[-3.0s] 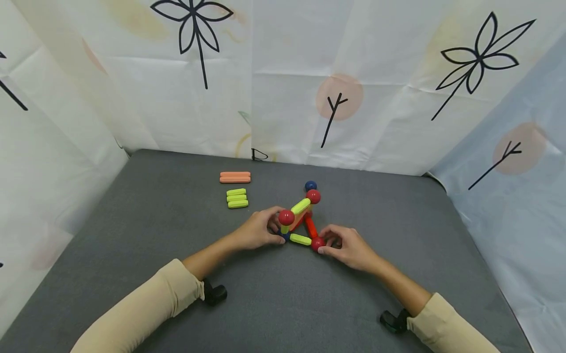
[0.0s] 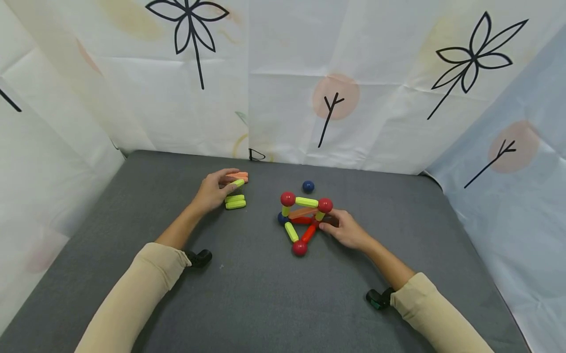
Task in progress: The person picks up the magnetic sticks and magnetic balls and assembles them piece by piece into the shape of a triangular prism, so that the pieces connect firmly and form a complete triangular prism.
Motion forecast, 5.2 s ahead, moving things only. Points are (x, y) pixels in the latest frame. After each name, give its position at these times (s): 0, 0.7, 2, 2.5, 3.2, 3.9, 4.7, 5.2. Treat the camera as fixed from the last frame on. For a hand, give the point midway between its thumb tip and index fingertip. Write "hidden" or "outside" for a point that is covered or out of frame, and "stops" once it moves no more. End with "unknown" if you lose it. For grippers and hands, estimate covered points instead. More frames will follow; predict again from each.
short yellow-green magnetic stick: (237, 183) (288, 230) (304, 239) stops
blue magnetic ball: (308, 186) (308, 186) (308, 186) (308, 186) (306, 189) (300, 182) (308, 228) (309, 228)
left hand: (236, 180) (288, 230) (283, 170) (301, 183) (307, 189) (299, 183) (308, 231) (270, 196)

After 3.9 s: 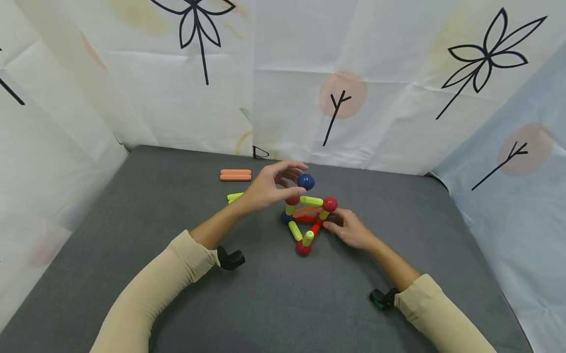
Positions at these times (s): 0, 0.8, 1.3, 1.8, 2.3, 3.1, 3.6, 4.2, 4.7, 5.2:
blue magnetic ball: (305, 181) (312, 228) stops
long orange magnetic stick: (235, 177) (235, 177) (235, 177) (235, 177) (234, 179) (268, 212) (293, 224) (297, 223) stops
left hand: (304, 182) (313, 231) (274, 195) (237, 178) (232, 179) (266, 210) (291, 223) (297, 225) (255, 206) (236, 204)

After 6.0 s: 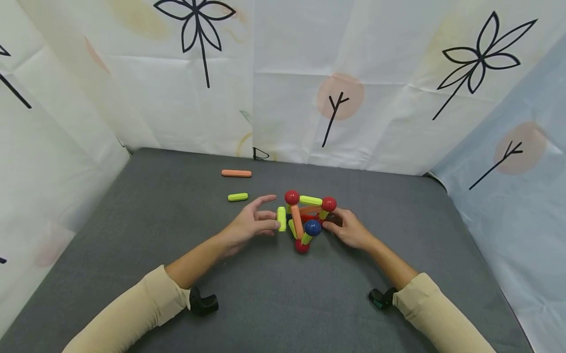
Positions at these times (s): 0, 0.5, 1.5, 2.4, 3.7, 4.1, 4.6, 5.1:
short yellow-green magnetic stick: (307, 238) (307, 238) (307, 238) (288, 224) (287, 214) stops
short yellow-green magnetic stick: (281, 219) (297, 214) (302, 212) (300, 200) (303, 191) stops
blue magnetic ball: (312, 227) (312, 227) (312, 227) (293, 215) (291, 204) stops
long orange magnetic stick: (236, 174) (236, 174) (236, 174) (236, 174) (237, 173) (234, 172) (259, 216) (301, 235)
left hand: (275, 210) (289, 206) (288, 211) (283, 218) (230, 171) (228, 173) (261, 221) (304, 237)
right hand: (320, 219) (319, 219) (318, 220) (318, 232) stops

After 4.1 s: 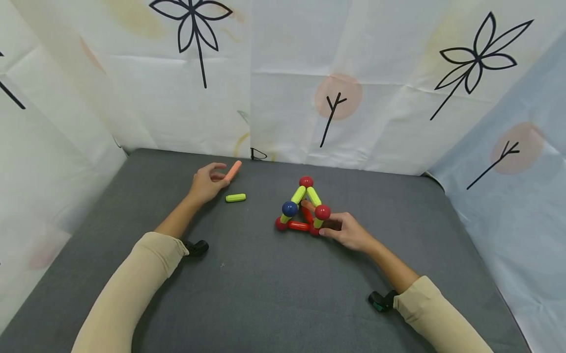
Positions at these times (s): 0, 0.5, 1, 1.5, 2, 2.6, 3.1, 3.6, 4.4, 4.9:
short yellow-green magnetic stick: (235, 198) (235, 198) (235, 198) (235, 198) (235, 198) (235, 198) (235, 198) (238, 196) (304, 205) (309, 207)
long orange magnetic stick: (232, 173) (256, 217) (299, 236) (303, 227) (302, 220) stops
left hand: (226, 174) (259, 222) (302, 238) (304, 228) (302, 220) (300, 225) (249, 194) (236, 194) (303, 203) (305, 210)

